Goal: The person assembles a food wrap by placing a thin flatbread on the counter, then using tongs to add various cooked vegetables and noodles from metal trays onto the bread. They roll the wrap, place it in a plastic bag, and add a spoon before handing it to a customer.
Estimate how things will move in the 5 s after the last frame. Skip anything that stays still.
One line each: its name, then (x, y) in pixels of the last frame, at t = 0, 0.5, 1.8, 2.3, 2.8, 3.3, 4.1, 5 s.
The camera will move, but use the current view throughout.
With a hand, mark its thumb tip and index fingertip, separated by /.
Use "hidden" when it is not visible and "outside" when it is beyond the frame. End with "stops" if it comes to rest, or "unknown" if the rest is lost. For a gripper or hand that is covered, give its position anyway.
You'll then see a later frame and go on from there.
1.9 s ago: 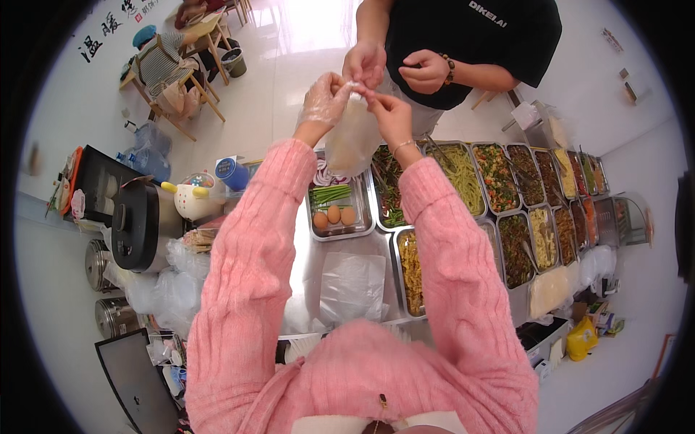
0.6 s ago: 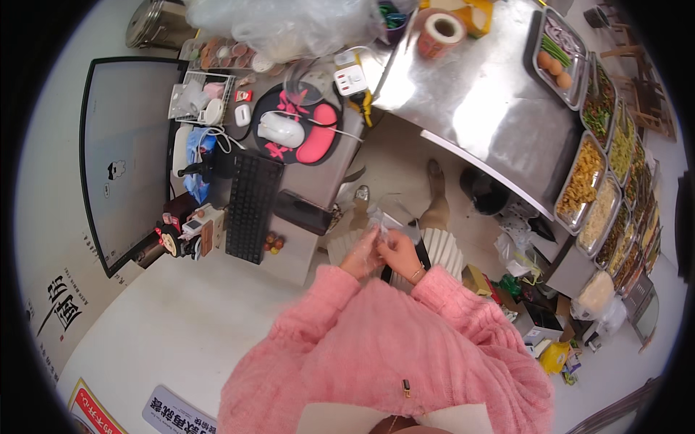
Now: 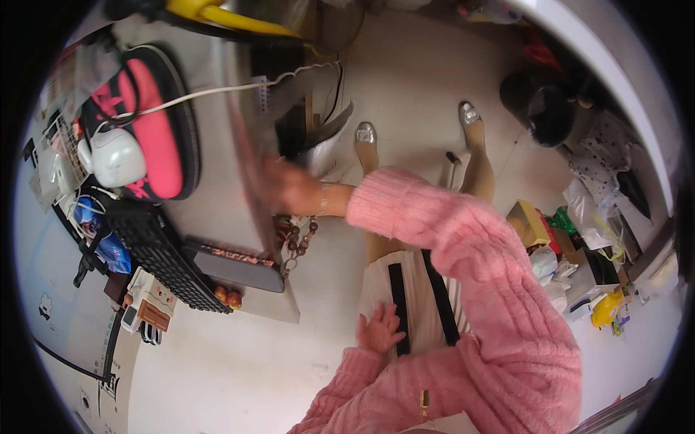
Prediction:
white plastic bags with yellow smiley print: hidden hidden (313, 211) (324, 228) (324, 223) (312, 195) stops
left hand: (358, 316)/(379, 301) (364, 282)/(379, 272) (335, 184)/(314, 206) (344, 244)/(318, 245) (349, 211)/(325, 228) (347, 161)/(331, 165) (429, 283)/(420, 272) (555, 433)/(625, 389)
right hand: (262, 200)/(259, 197) (240, 216)/(231, 209) (348, 208)/(336, 197) (331, 184)/(305, 174) (321, 189)/(309, 176) (380, 192)/(366, 175) outside (550, 367)/(552, 397)

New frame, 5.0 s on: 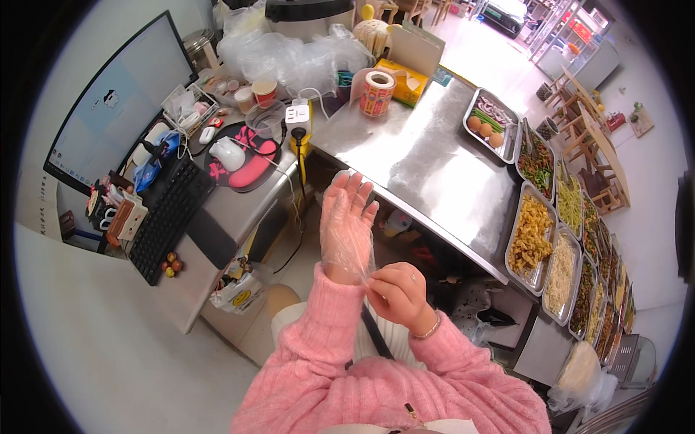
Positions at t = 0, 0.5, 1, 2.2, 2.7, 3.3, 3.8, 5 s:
left hand: (340, 194)/(345, 178) (363, 257)/(379, 215) (415, 277)/(415, 231) (373, 262)/(368, 264) (378, 268)/(375, 269) (373, 268)/(370, 270) (392, 266)/(392, 251) (415, 305)/(415, 302)
right hand: (368, 281)/(372, 280) (402, 288)/(405, 267) (414, 272)/(416, 264) (378, 264)/(378, 261) (385, 271)/(385, 267) (387, 279)/(385, 276) (411, 253)/(404, 248) (429, 302)/(425, 299)

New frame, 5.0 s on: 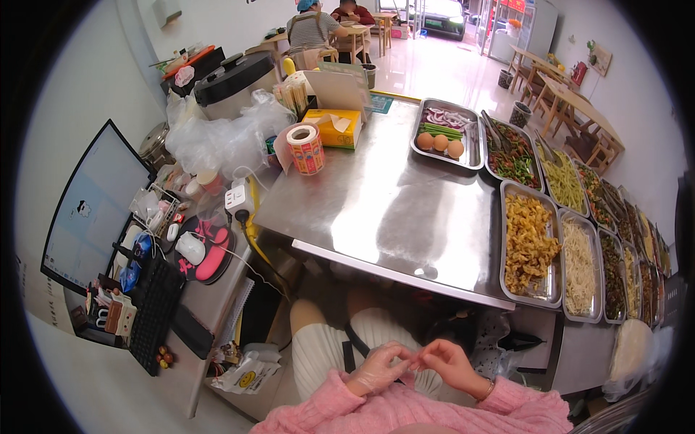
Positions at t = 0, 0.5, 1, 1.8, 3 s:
left hand: (410, 363)/(411, 359) (428, 362)/(423, 358) (440, 361)/(434, 358) (437, 364)/(435, 365) (421, 349)/(423, 350)
right hand: (424, 357)/(419, 354) (433, 370)/(435, 360) (443, 367)/(444, 355) (450, 368)/(449, 361) (451, 371)/(447, 368)

